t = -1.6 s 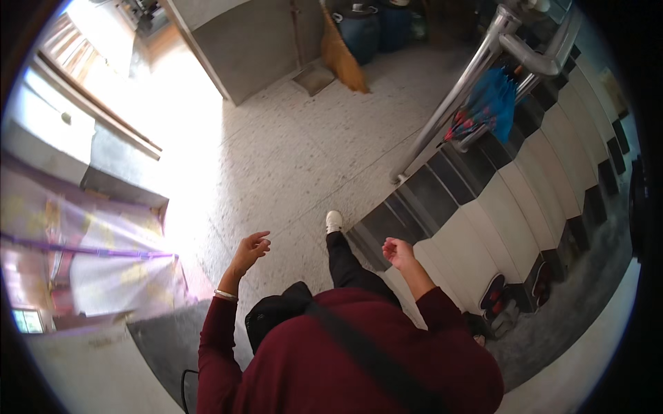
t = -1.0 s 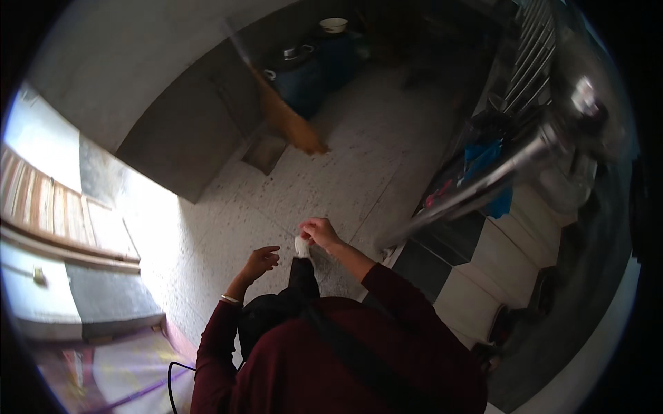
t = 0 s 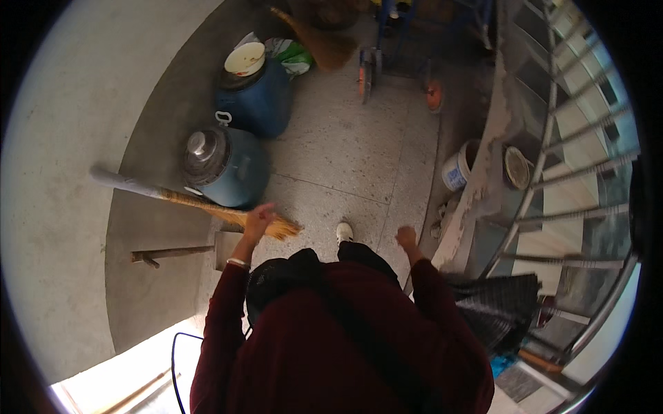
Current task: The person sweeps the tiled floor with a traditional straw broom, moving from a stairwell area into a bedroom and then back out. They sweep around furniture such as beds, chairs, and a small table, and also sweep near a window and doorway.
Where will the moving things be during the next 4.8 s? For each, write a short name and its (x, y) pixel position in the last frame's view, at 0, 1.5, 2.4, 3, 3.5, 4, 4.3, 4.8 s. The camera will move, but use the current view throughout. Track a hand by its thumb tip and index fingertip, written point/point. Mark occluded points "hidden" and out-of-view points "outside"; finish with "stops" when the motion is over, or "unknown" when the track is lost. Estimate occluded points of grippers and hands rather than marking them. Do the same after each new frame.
straw broom with dark gray wrapped handle: (316, 41) (272, 14) (272, 29) (251, 69) (237, 208) outside outside outside
left hand: (271, 217)/(271, 209) (213, 95)/(213, 97) (242, 110)/(242, 115) (274, 163)/(271, 167) (276, 219)/(253, 248) (266, 346)/(256, 363) (275, 403)/outside outside
right hand: (394, 233)/(398, 237) (280, 29)/(281, 30) (261, 32)/(255, 26) (243, 77)/(227, 73) (235, 171)/(211, 186) (183, 368)/(219, 380) (239, 413)/(263, 408) outside

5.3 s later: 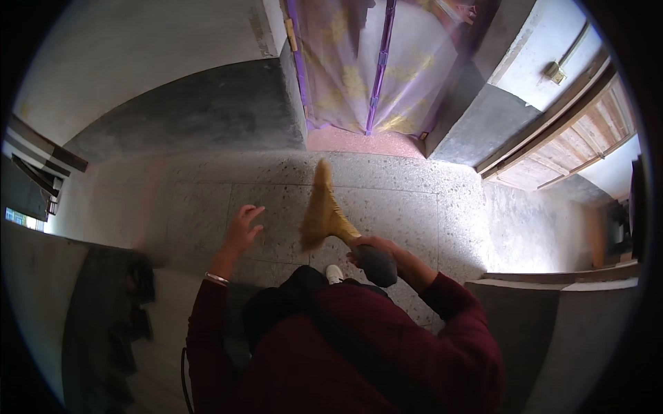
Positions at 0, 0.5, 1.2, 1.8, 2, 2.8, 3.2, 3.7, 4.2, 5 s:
straw broom with dark gray wrapped handle: (338, 223) (393, 164) (420, 114) (416, 68) (421, 48) (446, 20) (465, 35) (451, 32) (422, 5) (426, 2)
translucent purple floral door curtain: (381, 62) (381, 62) (380, 28) (444, 19) (458, 16) (471, 5) hidden hidden hidden hidden
left hand: (262, 226)/(263, 209) (334, 88)/(336, 75) (407, 8)/outside (459, 1)/outside (469, 7)/outside (462, 18)/(467, 20) (452, 2)/(458, 2) outside outside outside
right hand: (356, 239)/(351, 251) (393, 204)/(397, 211) (438, 143)/(440, 152) (442, 80)/(446, 90) (430, 51)/(431, 58) (447, 26)/(443, 27) (461, 38)/(459, 41) (439, 29)/(441, 33) (419, 5)/(421, 9) (424, 4)/(427, 6)

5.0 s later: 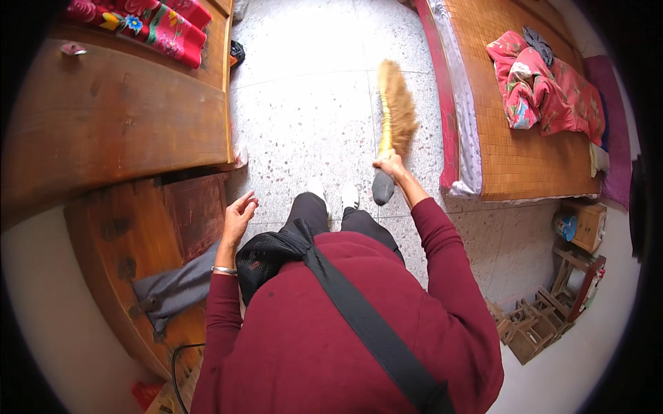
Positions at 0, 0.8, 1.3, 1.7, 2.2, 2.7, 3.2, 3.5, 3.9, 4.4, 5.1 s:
straw broom with dark gray wrapped handle: (388, 129) (387, 52) (392, 2) outside outside outside outside outside outside outside outside
left hand: (254, 203)/(254, 192) (222, 69)/(225, 65) (253, 13)/(254, 13) outside outside outside outside outside outside outside outside
right hand: (375, 163)/(387, 155) (368, 72)/(378, 75) (387, 25)/(402, 21) (365, 11)/(370, 8) outside outside outside outside outside outside outside

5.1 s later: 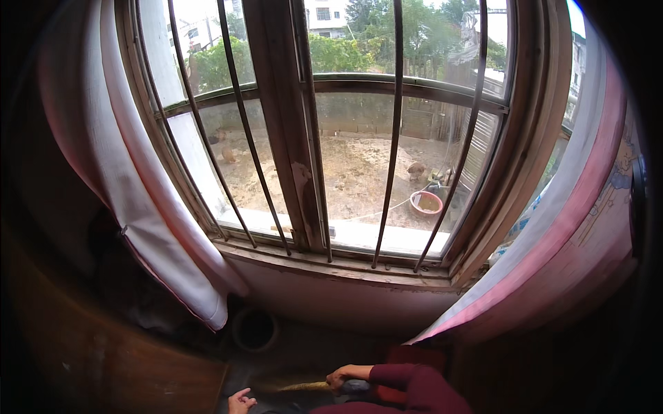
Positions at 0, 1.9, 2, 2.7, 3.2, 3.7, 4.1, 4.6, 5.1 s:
straw broom with dark gray wrapped handle: (309, 386) (309, 387) (309, 386) (309, 388) (309, 388) (313, 388) (314, 388) (320, 390) (313, 373)
left hand: (253, 400)/(248, 389) outside outside outside outside outside outside outside outside
right hand: (337, 386)/(339, 386) (342, 406)/(341, 403) (342, 406)/(341, 403) (341, 407)/(342, 404) (346, 405)/(340, 401) (346, 407)/(344, 402) (348, 408)/(341, 401) (359, 408)/(353, 395) (358, 393)/(345, 377)

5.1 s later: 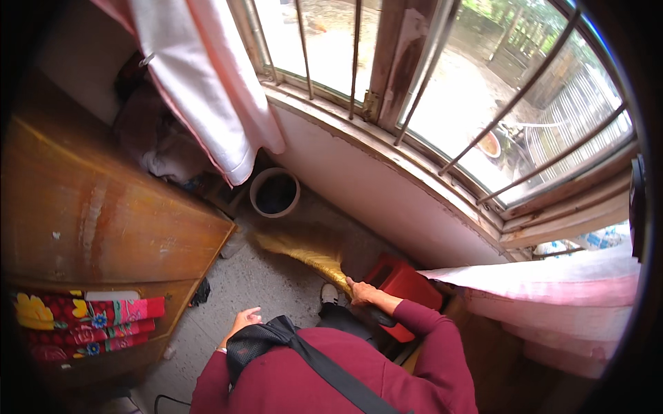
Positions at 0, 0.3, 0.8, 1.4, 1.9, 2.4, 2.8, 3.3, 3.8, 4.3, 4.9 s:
straw broom with dark gray wrapped handle: (321, 262) (316, 273) (315, 272) (253, 356) (232, 353) (202, 384) (211, 364) (218, 382) (209, 367) (204, 371) (268, 361)
left hand: (260, 318)/(260, 308) (261, 329)/(259, 320) (264, 359)/(262, 350) outside outside outside outside outside outside outside outside
right hand: (355, 302)/(349, 279) (354, 307)/(347, 286) (347, 302)/(345, 285) (290, 365)/(284, 352) (248, 368)/(251, 366) (227, 398)/(221, 380) (236, 379)/(232, 367) (237, 396)/(238, 389) (235, 383)/(230, 372) (237, 388)/(226, 373) (294, 392)/(296, 379)

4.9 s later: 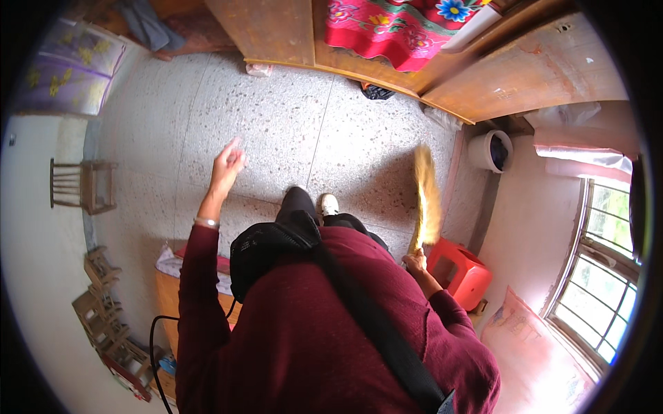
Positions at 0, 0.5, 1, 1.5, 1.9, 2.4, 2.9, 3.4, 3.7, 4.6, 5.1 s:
straw broom with dark gray wrapped handle: (424, 217) (419, 202) (414, 191) (418, 193) (392, 155) (407, 151) (358, 156) (242, 154) (264, 141) (291, 230) (243, 212)
left hand: (244, 157)/(238, 140) outside outside outside outside (216, 94)/(201, 76) (163, 168)/(150, 156) (144, 200)/(140, 187) (154, 229)/(153, 219) (161, 251)/(161, 242) (136, 239)/(135, 231)
right hand: (403, 258)/(415, 250) (390, 222)/(393, 224) (381, 197)/(381, 203) (388, 201)/(391, 205) (373, 203)/(385, 194) (386, 185)/(398, 179) (333, 189)/(342, 186) (262, 209)/(275, 190) (257, 175)/(270, 169) (283, 260)/(291, 257) (216, 222)/(219, 219)

